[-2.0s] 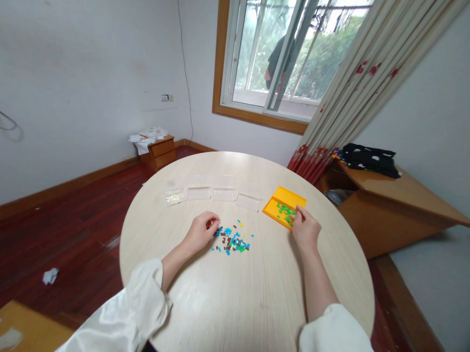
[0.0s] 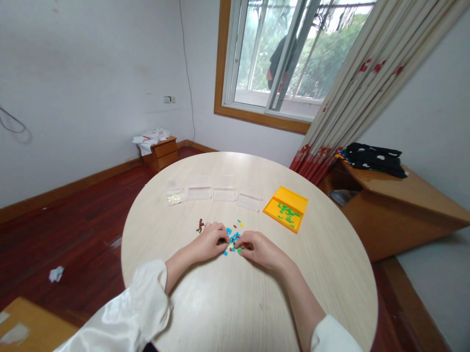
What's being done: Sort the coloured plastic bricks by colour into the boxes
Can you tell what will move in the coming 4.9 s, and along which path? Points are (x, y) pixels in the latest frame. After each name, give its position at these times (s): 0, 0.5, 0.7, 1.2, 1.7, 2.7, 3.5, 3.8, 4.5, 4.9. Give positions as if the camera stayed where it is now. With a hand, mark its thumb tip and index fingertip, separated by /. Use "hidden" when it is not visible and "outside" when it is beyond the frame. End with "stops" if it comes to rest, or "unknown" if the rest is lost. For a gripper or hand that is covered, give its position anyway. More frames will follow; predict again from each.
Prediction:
small green bricks: (239, 249) (241, 249) (240, 249) (240, 247) (240, 247) (239, 246) (282, 211) (289, 212) hidden hidden
left hand: (227, 244)/(230, 247) (226, 240)/(228, 243) (225, 239)/(227, 242) (224, 238)/(226, 241) (224, 237)/(226, 240) (222, 235)/(223, 238) (222, 233)/(224, 236) (221, 231)/(223, 234) (214, 222)/(214, 224) (215, 224)/(216, 226)
right hand: (243, 252)/(235, 251) (244, 252)/(236, 252) (242, 252)/(234, 249) (241, 248)/(235, 248) (241, 248)/(237, 244) (242, 249)/(233, 251) (280, 213)/(277, 212) (291, 214)/(291, 206) (242, 242)/(233, 249) (236, 239)/(229, 240)

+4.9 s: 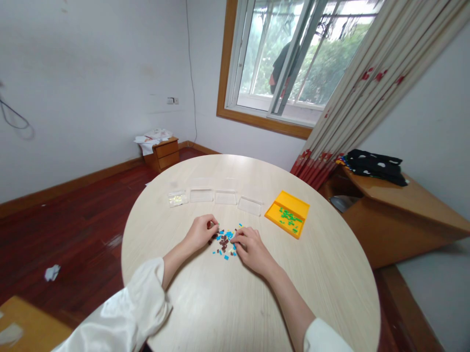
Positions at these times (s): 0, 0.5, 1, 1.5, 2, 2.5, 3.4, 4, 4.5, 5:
small green brick: hidden hidden hidden (234, 229) (232, 231) (240, 229) (284, 218) hidden hidden hidden
left hand: (217, 227)/(218, 229) (225, 227)/(223, 229) (227, 225)/(225, 226) (230, 230)/(231, 232) (230, 232)/(231, 234) (231, 232)/(228, 236) (229, 247)/(233, 249) (230, 255)/(234, 253) (230, 252)/(232, 255) (227, 233)/(230, 233)
right hand: (237, 243)/(230, 244) (233, 241)/(230, 243) (235, 233)/(234, 236) (236, 230)/(235, 231) (233, 231)/(235, 233) (240, 225)/(244, 227) (287, 221)/(281, 218) (247, 244)/(239, 242) (243, 241)/(239, 242) (244, 238)/(240, 240)

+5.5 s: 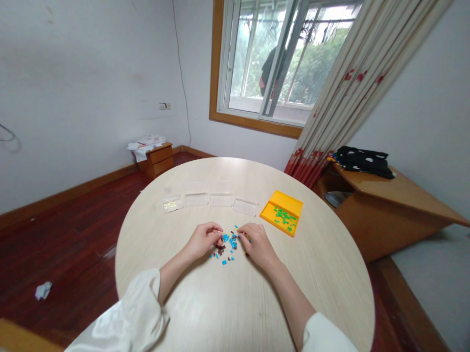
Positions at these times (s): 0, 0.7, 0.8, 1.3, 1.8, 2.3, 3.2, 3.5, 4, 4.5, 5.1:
small cream bricks: (221, 234) (220, 237) (220, 236) (173, 202) (172, 203) (172, 207) hidden hidden hidden hidden hidden
small cream brick: hidden hidden hidden hidden hidden hidden (230, 256) (228, 249) (174, 204) (170, 204) (170, 204)
left hand: (226, 234)/(223, 235) (227, 239)/(228, 239) (227, 238)/(226, 238) (169, 200)/(173, 198) (165, 200)/(169, 197) (219, 232)/(215, 237) (225, 255)/(230, 259) (227, 249)/(229, 253) (175, 205)/(175, 205) (169, 205)/(171, 205) (171, 205)/(172, 204)
right hand: (240, 233)/(237, 236) (228, 242)/(219, 240) (229, 241)/(219, 240) (237, 240)/(226, 239) (239, 238)/(227, 235) (239, 238)/(231, 236) (255, 229)/(248, 229) (256, 231)/(249, 231) (251, 237)/(244, 237) stops

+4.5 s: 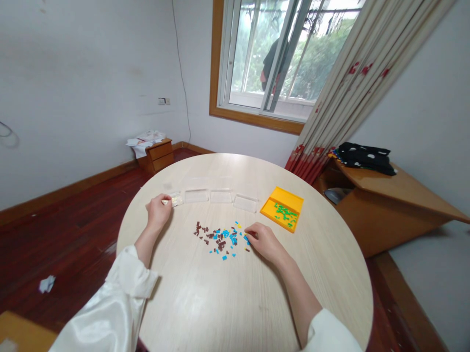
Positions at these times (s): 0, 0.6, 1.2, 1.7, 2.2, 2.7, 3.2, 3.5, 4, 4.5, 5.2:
yellow brick: (239, 226) (239, 226) (239, 226) (239, 226) (239, 226) (239, 225) (240, 226) (240, 226) (241, 226) (229, 226) (219, 216)
left hand: (169, 201)/(171, 201) (171, 201)/(172, 201) (169, 195)/(170, 194) (235, 230)/(235, 225) (233, 225)/(230, 225) (224, 218)/(219, 219) (223, 219)/(218, 220) (224, 220)/(218, 220) (223, 219)/(216, 219) (229, 228)/(226, 226) (219, 218)/(218, 214)
right hand: (248, 234)/(244, 234) (248, 234)/(244, 236) (250, 226)/(247, 228) (239, 226)/(235, 228) (234, 228)/(228, 227) (239, 228)/(236, 225) (241, 227)/(237, 227) (241, 227)/(238, 230) (243, 227)/(240, 231) (234, 225)/(231, 229) (238, 224)/(231, 224)

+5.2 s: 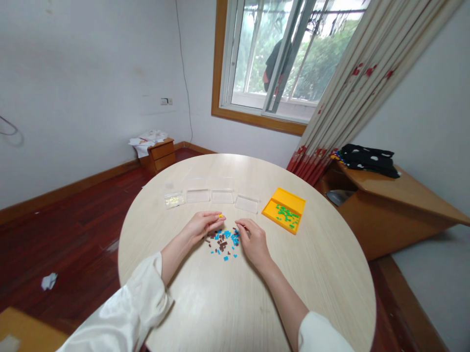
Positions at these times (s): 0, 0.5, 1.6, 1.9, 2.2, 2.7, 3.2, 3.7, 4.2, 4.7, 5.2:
yellow brick: (220, 216) (197, 188) (202, 195) stops
left hand: (220, 218)/(220, 215) (201, 186)/(202, 189) (226, 229)/(229, 232) (222, 229)/(228, 232) (220, 228)/(225, 231) (219, 221)/(225, 224) (218, 231)/(227, 241) (215, 230)/(225, 239) (215, 230)/(225, 237) (214, 226)/(224, 230) (211, 221)/(218, 226)
right hand: (240, 225)/(233, 225) (247, 226)/(238, 222) (240, 228)/(233, 226) (240, 229)/(232, 226) (238, 230)/(231, 225) (242, 232)/(230, 230) (241, 233)/(227, 226) (239, 234)/(225, 231) (239, 236)/(225, 234) (241, 235)/(229, 236) (258, 240)/(246, 245)

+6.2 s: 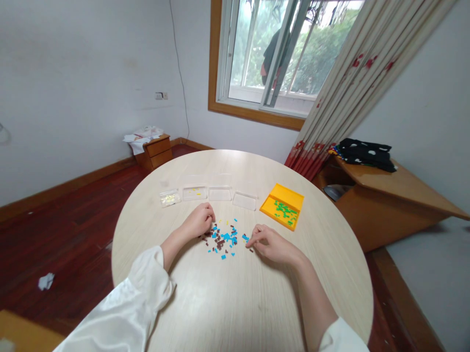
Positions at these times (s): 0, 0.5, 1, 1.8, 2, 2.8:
small brown brick: (247, 246) (245, 241) (239, 235) hidden hidden hidden
left hand: (207, 217)/(214, 223) (207, 217)/(214, 223) (207, 218)/(214, 223) (210, 222)/(217, 228) (209, 220)/(218, 224) (198, 219)/(204, 222)
right hand: (256, 243)/(245, 250) (252, 244)/(243, 246) (248, 240)/(236, 236) (237, 230)/(227, 222) (241, 228)/(231, 224) (243, 230)/(234, 233)

